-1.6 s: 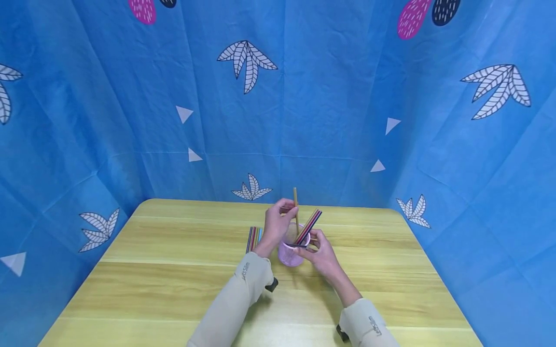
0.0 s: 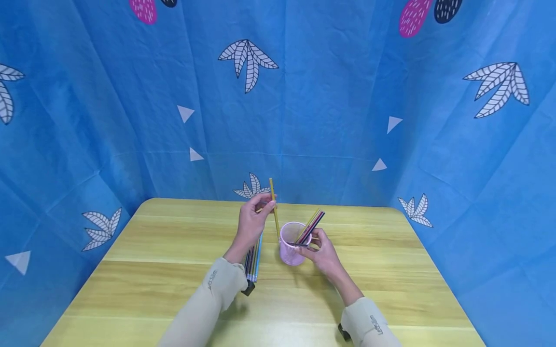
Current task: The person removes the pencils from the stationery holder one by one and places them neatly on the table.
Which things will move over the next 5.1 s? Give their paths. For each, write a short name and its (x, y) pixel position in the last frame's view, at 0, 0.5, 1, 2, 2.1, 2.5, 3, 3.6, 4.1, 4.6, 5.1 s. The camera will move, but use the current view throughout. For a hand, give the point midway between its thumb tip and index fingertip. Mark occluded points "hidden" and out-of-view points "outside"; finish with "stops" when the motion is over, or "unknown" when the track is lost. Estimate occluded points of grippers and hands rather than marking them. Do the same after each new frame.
yellow pencil: (275, 211) (247, 221) (234, 232) (232, 244) (232, 244) (237, 244) (239, 244) (240, 246) (242, 249) stops
left hand: (277, 199) (250, 209) (238, 218) (237, 229) (237, 229) (241, 229) (243, 230) (245, 232) (248, 234) stops

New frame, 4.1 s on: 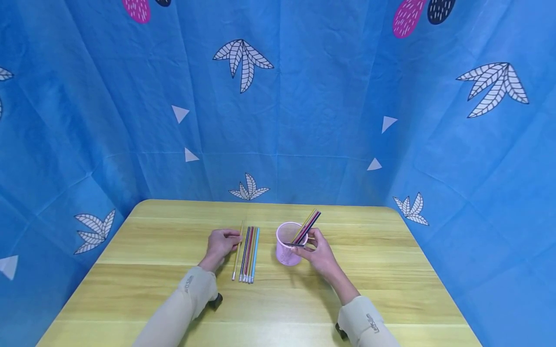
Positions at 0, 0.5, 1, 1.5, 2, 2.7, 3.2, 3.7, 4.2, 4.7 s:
yellow pencil: (303, 226) (303, 226) (303, 226) (303, 226) (303, 226) (303, 226) (303, 226) (303, 226) (303, 226) (291, 226)
left hand: (244, 235) (245, 236) (247, 237) (247, 238) (247, 238) (246, 236) (250, 226) (279, 218) (289, 215) (296, 220)

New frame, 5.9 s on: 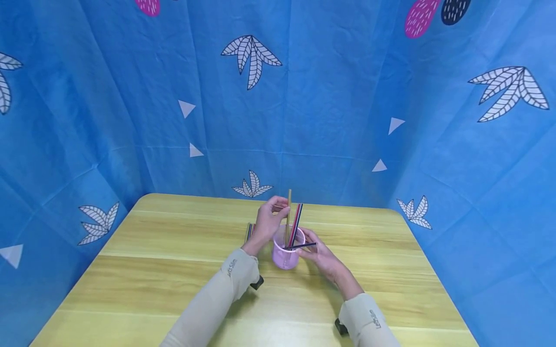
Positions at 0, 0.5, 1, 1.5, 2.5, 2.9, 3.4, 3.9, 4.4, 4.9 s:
yellow pencil: (288, 218) (285, 215) (277, 211) (269, 209) (240, 223) (232, 231) (229, 235) (233, 243) (236, 241) (238, 244)
left hand: (291, 205) (287, 201) (279, 196) (269, 195) (243, 207) (235, 214) (234, 218) (236, 223) (241, 224) (244, 225)

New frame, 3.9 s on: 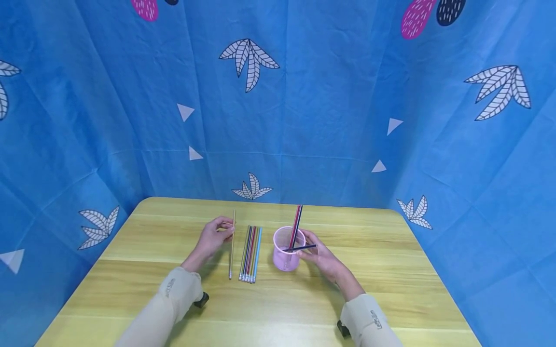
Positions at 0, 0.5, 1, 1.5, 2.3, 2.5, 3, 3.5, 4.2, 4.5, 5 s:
yellow pencil: (233, 245) (236, 244) (239, 245) (242, 244) (245, 248) (246, 248) (246, 249) stops
left hand: (237, 225) (241, 226) (244, 228) (246, 230) (248, 235) (248, 235) (248, 235) (249, 236) (248, 235) (247, 231) (274, 218)

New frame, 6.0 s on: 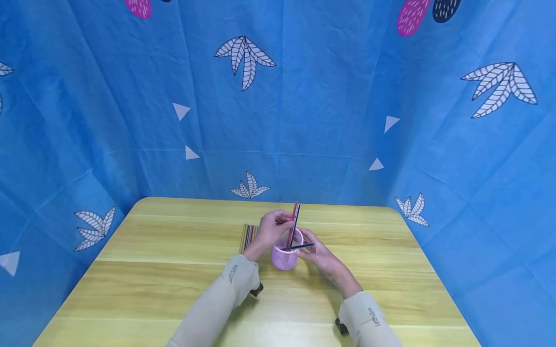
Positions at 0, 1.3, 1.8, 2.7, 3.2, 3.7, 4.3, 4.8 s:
red pencil: (292, 225) (276, 210) (262, 208) (236, 224) (223, 233) (223, 236) (228, 243) (231, 245)
left hand: (295, 219) (278, 199) (264, 198) (238, 211) (227, 218) (228, 221) (232, 226) (236, 229)

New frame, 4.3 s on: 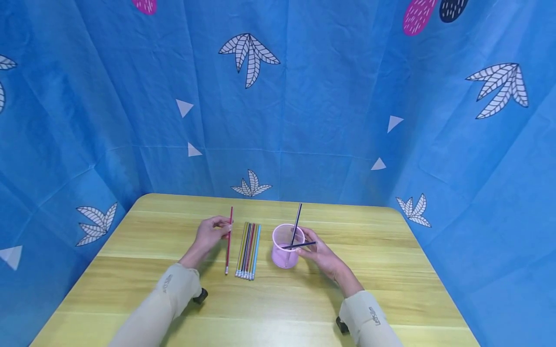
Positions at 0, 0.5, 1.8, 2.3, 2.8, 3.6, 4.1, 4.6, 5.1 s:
red pencil: (229, 241) (232, 242) (240, 245) stops
left hand: (234, 224) (238, 227) (244, 232) (245, 234) (245, 234) (244, 231) (261, 217) (283, 214) (289, 215)

